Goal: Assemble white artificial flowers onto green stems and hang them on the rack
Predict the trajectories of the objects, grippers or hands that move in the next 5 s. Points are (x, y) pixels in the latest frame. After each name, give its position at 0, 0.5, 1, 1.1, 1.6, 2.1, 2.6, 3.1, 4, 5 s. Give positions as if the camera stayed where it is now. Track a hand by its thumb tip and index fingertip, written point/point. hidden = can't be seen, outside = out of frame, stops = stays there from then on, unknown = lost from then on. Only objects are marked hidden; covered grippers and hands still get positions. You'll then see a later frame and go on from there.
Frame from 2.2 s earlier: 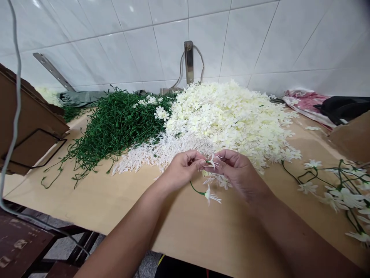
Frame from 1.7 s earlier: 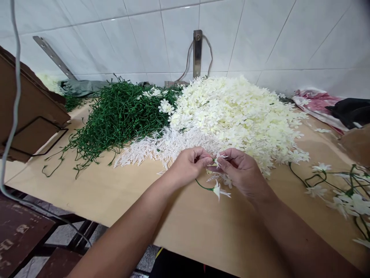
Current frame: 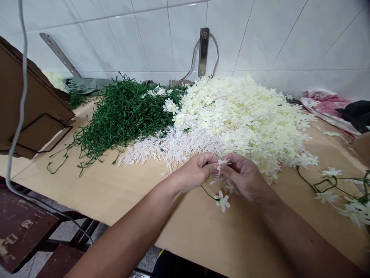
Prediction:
green stem with white flower: (207, 192) (238, 158) hidden hidden hidden hidden hidden hidden hidden hidden
white flower head with stamen: (221, 164) (267, 152) hidden hidden hidden hidden hidden hidden hidden hidden
white flower head with stamen: hidden hidden hidden hidden hidden (212, 157) (239, 152) (235, 156) (217, 157) (221, 155)
left hand: (223, 165)/(216, 171) (223, 152)/(218, 162) (204, 142)/(204, 150) (200, 142)/(200, 149) (181, 133)/(184, 137) (183, 139)/(185, 144) (217, 176)/(220, 169) (209, 156)/(203, 165) (213, 158)/(209, 169) (212, 161)/(212, 170)
right hand: (217, 168)/(222, 169) (259, 154)/(262, 160) unknown

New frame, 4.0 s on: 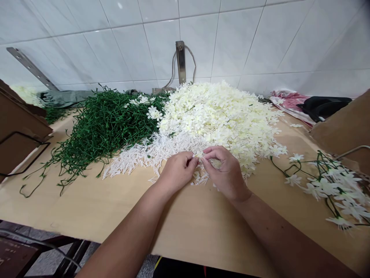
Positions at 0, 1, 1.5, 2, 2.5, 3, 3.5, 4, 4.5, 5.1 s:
forked green stem: hidden hidden hidden hidden hidden hidden (173, 130) (198, 171) (195, 174) (193, 179)
white flower head with stamen: (199, 157) (203, 155) (205, 157) (216, 153) (213, 155) (216, 154) (220, 149) (210, 156) (204, 160) (202, 165)
left hand: (196, 159)/(194, 170) (196, 162)/(197, 170) (198, 164)/(199, 170) (163, 148)/(167, 149) (151, 131)/(152, 128) (144, 114)/(144, 115) (173, 127)/(174, 133) (209, 158)/(204, 168) (205, 162)/(200, 171) (201, 166)/(195, 174)
right hand: (206, 159)/(206, 161) (202, 159)/(206, 160) (203, 160)/(209, 159) (209, 157)/(212, 156) (208, 156)/(209, 157) (208, 155)/(208, 159) (212, 152)/(212, 154) (211, 156)/(213, 158) (203, 161)/(206, 163) (201, 167)/(206, 169)

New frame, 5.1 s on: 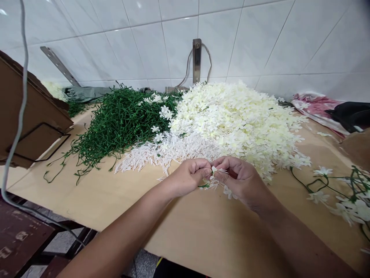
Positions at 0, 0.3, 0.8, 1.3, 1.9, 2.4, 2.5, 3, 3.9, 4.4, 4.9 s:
forked green stem: (204, 184) (206, 182) (203, 184) (205, 187) (204, 185) (205, 188) (206, 187) (196, 183) (199, 181) (206, 152) (207, 151)
white flower head with stamen: (214, 170) (213, 168) (217, 167) (217, 175) (215, 172) (214, 172) (214, 172) (216, 161) (222, 162) (233, 156) (230, 158)
left hand: (213, 171)/(206, 179) (215, 169)/(208, 178) (215, 166)/(210, 179) (214, 172)/(212, 183) (218, 167)/(209, 179) (218, 170)/(207, 181) (218, 171)/(207, 181) (213, 157)/(206, 170) (209, 159)/(206, 171) (199, 162)/(206, 153) (199, 158)/(207, 150)
right hand: (213, 172)/(218, 175) (212, 171)/(217, 171) (219, 170)/(219, 168) (214, 177)/(214, 175) (215, 171)/(216, 172) (211, 178)/(217, 176) (210, 178)/(218, 177) (223, 160)/(225, 164) (220, 162)/(225, 163) (232, 154)/(236, 159) (228, 155)/(231, 161)

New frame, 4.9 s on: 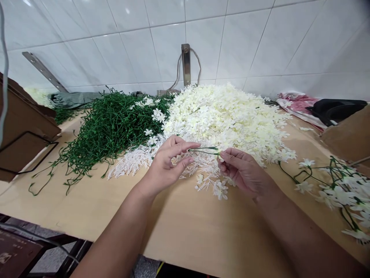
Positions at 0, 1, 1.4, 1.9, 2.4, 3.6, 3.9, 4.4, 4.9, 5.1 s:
forked green stem: (199, 151) (186, 187) stops
white flower head with stamen: (221, 156) (179, 214) stops
white flower head with stamen: hidden hidden (213, 159) (205, 163) (207, 163) (204, 166) (205, 165) (206, 169) (208, 165) (208, 166)
left hand: (192, 158)/(199, 149) (192, 169)/(198, 171) (198, 170)/(202, 173) (199, 166)/(204, 162) (202, 161)/(206, 158) (212, 163)/(206, 165) (212, 166)/(205, 166) (213, 168)/(208, 169) (211, 165)/(208, 164) (211, 163)/(207, 165)
right hand: (219, 153)/(223, 159) (218, 162)/(214, 164) (219, 159)/(211, 158) (202, 168)/(207, 167) (208, 162)/(210, 168) (205, 166)/(210, 167) (205, 168)/(207, 161) (205, 168)/(206, 166) (207, 163)/(214, 166) (206, 163)/(211, 166)

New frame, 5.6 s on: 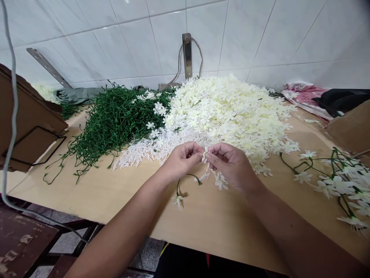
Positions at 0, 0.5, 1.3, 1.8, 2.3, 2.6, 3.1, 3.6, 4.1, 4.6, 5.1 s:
forked green stem: (183, 178) (195, 178) (190, 176) (187, 176) (188, 175) (189, 172) (188, 174) (190, 173) (192, 172) (191, 168) (193, 174)
white flower head with stamen: (179, 201) (180, 200) (203, 190) (201, 186) (202, 183) (204, 179) (205, 180) (208, 179) (209, 177) (206, 170) (209, 181)
white flower head with stamen: (205, 155) (216, 150) (209, 156) (207, 158) (203, 159) (204, 157) (202, 160) (202, 161) (202, 161) (205, 158) (203, 162)
left hand: (206, 155)/(204, 156) (199, 182)/(203, 181) (204, 157)/(200, 160) (203, 158)/(201, 161) (203, 160)/(200, 164) (204, 155)/(200, 162) (207, 159)/(200, 165) (207, 160)/(199, 165) (207, 160)/(198, 165) (207, 155)/(201, 164) (207, 158)/(200, 166)
right hand: (205, 155)/(209, 155) (213, 150)/(215, 152) (207, 155)/(210, 158) (206, 157)/(209, 160) (201, 159)/(207, 159) (202, 157)/(208, 160) (201, 159)/(205, 162) (198, 163)/(205, 162) (198, 163)/(206, 162) (203, 156)/(207, 161) (201, 163)/(207, 162)

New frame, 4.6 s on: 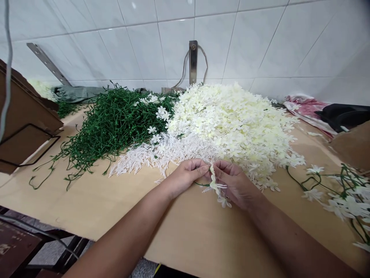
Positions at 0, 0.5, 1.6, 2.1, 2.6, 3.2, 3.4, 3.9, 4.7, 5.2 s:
white flower head with stamen: (216, 186) (220, 199) hidden hidden hidden hidden hidden hidden hidden hidden
branched green stem with white blossoms: (304, 183) (304, 183) (304, 183) (304, 183) (304, 183) (295, 177) (293, 178) (299, 180) outside outside
left hand: (215, 168)/(207, 176) (215, 171)/(205, 178) (209, 161)/(207, 173) (206, 163)/(202, 173) (206, 165)/(198, 174) stops
right hand: (211, 168)/(213, 173) (209, 176)/(214, 173) unknown

